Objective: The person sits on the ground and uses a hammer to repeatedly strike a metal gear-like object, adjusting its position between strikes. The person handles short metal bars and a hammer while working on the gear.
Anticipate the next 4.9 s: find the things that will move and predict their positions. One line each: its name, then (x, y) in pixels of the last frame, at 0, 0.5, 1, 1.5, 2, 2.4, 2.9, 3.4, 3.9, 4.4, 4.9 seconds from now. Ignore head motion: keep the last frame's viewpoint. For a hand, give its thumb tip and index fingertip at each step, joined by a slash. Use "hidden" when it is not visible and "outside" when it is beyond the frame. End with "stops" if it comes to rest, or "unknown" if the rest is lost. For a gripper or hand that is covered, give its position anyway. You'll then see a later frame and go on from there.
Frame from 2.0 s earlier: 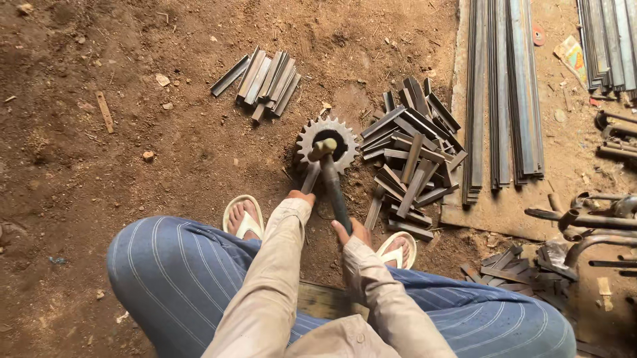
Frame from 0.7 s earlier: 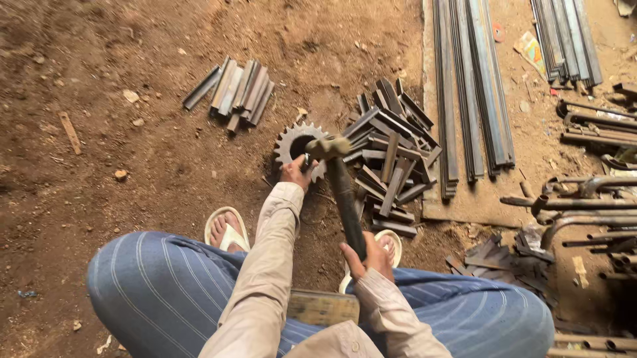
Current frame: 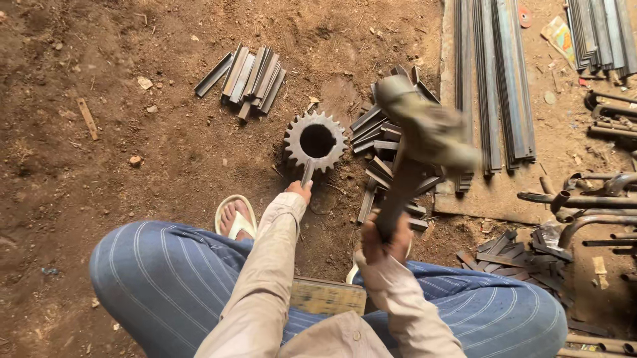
ball-peen hammer: (408, 171) (336, 196) (337, 196) (332, 198) (332, 198) (330, 191) stops
short gray angle-iron bar: (308, 174) (306, 181) (313, 127) (302, 172) (305, 182) stops
left hand: (310, 184)/(301, 188) (312, 185)/(305, 186) (325, 139)/(328, 140) (313, 181)/(310, 181) (314, 188)/(306, 191) (312, 190)/(300, 183) (314, 193)/(298, 182) (310, 193)/(297, 185) stops
right hand: (366, 220)/(373, 216) (336, 230)/(348, 224) (334, 227)/(345, 228) (329, 230)/(341, 229) (328, 231)/(338, 226) (330, 215)/(338, 209) (328, 214)/(333, 214) stops

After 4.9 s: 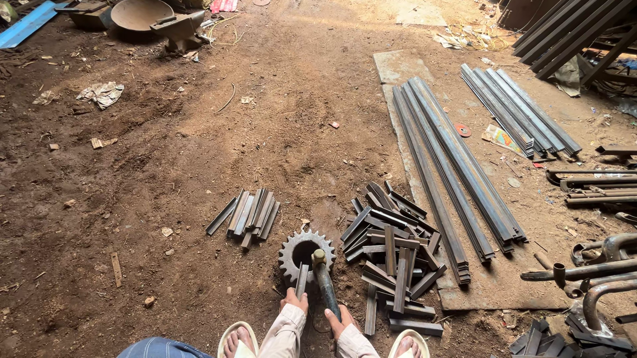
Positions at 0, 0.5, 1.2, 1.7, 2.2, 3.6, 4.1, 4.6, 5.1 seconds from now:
ball-peen hammer: (325, 284) (325, 286) (345, 272) (362, 241) (338, 274) (347, 287) (346, 286) (351, 270) (367, 262)
short gray angle-iron bar: (302, 281) (300, 281) (304, 288) (305, 288) (308, 289) (307, 237) (308, 239) (311, 245) (310, 252)
left hand: (307, 289)/(294, 284) (306, 291)/(292, 286) (307, 304)/(297, 307) (312, 301)/(298, 304) (315, 307)/(298, 307) (307, 239)/(313, 240) (318, 249)/(315, 248) (315, 279)/(308, 264) (313, 282)/(306, 267)
right hand: (327, 310)/(330, 313) (323, 309)/(332, 308) (338, 305)/(341, 303) (347, 290)/(349, 276) (340, 311)/(348, 306) (347, 321)/(358, 325) (348, 320)/(359, 325) (348, 315)/(352, 316) (350, 305)/(371, 298)

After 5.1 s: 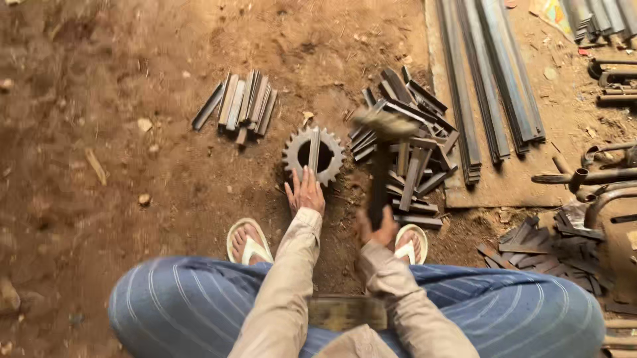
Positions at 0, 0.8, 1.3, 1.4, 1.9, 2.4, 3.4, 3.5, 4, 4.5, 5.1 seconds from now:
ball-peen hammer: (379, 169) (355, 176) (351, 179) (351, 180) (350, 181) (351, 182) (353, 181) (352, 177) (347, 174) (343, 158) (342, 179)
short gray angle-iron bar: (314, 152) (309, 148) (307, 110) (314, 86) (302, 146) (308, 139) (313, 146) (313, 146) (309, 143) (308, 150) (299, 120)
left hand: (316, 182)/(308, 167) (317, 181)/(308, 170) (313, 145)/(306, 136) (306, 138)/(298, 126) (314, 158)/(314, 160) (309, 143)/(316, 146) (313, 174)/(308, 159) (312, 176)/(308, 160) (310, 173)/(306, 160) (308, 179)/(303, 166) (304, 149)/(303, 143)
right hand: (358, 210)/(379, 203) (348, 214)/(360, 209) (346, 219)/(357, 214) (347, 219)/(357, 214) (345, 220)/(356, 215) (346, 221)/(357, 216) (346, 215)/(356, 219) (348, 214)/(357, 218) (344, 209)/(353, 210) (338, 194)/(347, 195) (341, 210)/(350, 214)

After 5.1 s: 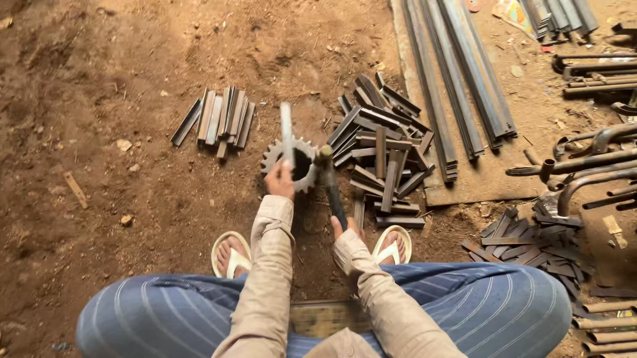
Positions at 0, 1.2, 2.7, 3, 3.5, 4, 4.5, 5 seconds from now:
ball-peen hammer: (331, 189) (344, 213) (357, 168) (345, 183) (356, 172) (360, 164) (327, 188) (345, 193)
short gray angle-iron bar: (287, 134) (381, 169) stops
short rusty angle-iron bar: hidden hidden (300, 193) (301, 192) (304, 193) (302, 196) (306, 191) (292, 137)
left hand: (291, 162)/(290, 156) (240, 115)/(212, 103) (299, 211)/(285, 207) (301, 212)/(289, 210) (304, 212)/(292, 210) (313, 210)/(294, 210) (314, 202)/(300, 212) (271, 149)/(284, 139)
right hand: (332, 219)/(341, 223) (358, 247)/(363, 213) (353, 207)/(351, 204) (336, 217)/(340, 211) (339, 206)/(348, 202) (351, 214)/(350, 200) (330, 220)/(337, 215) (342, 222)/(353, 225)

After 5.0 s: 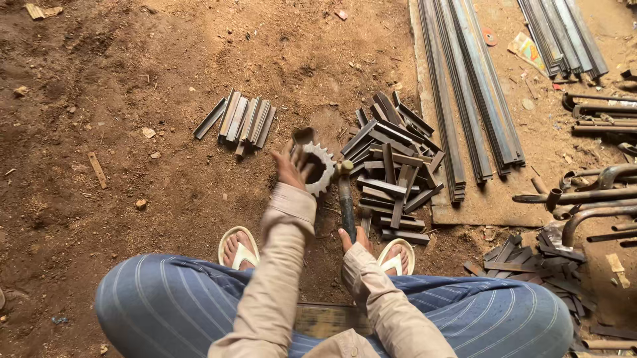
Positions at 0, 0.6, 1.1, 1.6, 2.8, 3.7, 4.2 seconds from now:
ball-peen hammer: (345, 202) (348, 182) (333, 195) (362, 187) (308, 198) (357, 202) (356, 201)
short rusty angle-iron bar: (302, 142) (298, 199) (298, 204) (293, 199) (291, 200) (296, 156) (307, 151)
left hand: (281, 151)/(293, 143) (304, 217)/(292, 217) (304, 218)/(297, 224) (300, 218)/(284, 216) (297, 218)/(287, 218) (294, 167)/(295, 162) (310, 156)/(316, 159)
right hand: (340, 230)/(350, 235) (341, 224)/(350, 218) (327, 223)/(333, 219) (343, 233)/(350, 218) (321, 231)/(331, 230) (352, 235)/(351, 242) (351, 233)/(353, 242)

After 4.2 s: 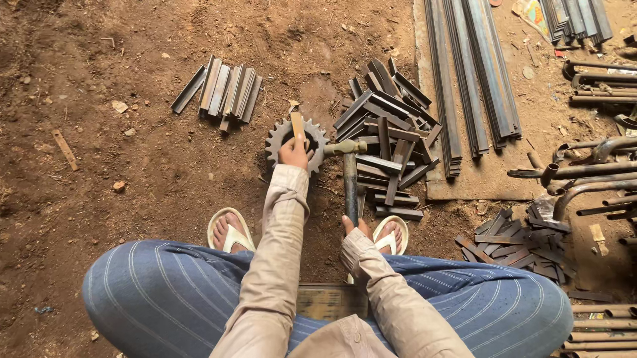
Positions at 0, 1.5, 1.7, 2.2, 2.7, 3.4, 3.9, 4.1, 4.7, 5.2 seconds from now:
ball-peen hammer: (350, 184) (338, 184) (334, 183) (336, 186) (336, 186) (343, 183) (347, 199) (346, 194) (338, 175) (323, 187)
short rusty angle-iron bar: (298, 130) (295, 142) (297, 134) (299, 130) (302, 128) (399, 175) stops
short brown angle-iron bar: hidden hidden hidden hidden hidden hidden hidden (220, 100) (231, 145) (251, 150)
left hand: (301, 136)/(307, 139) (292, 160)/(292, 158) (296, 139)/(303, 142) (301, 127)/(306, 134) (307, 131)/(308, 136) (253, 107)/(248, 111) (224, 119)/(221, 120) (227, 120)/(223, 120) (235, 157)/(225, 153) (264, 171)/(258, 162)
right hand: (345, 217)/(348, 225) (338, 223)/(350, 216) (334, 226)/(349, 218) (335, 229)/(349, 220) (335, 230)/(349, 220) (362, 229)/(366, 203) (364, 228)/(368, 208) (364, 230)/(369, 207) (355, 212)/(361, 186) (330, 227)/(342, 203)

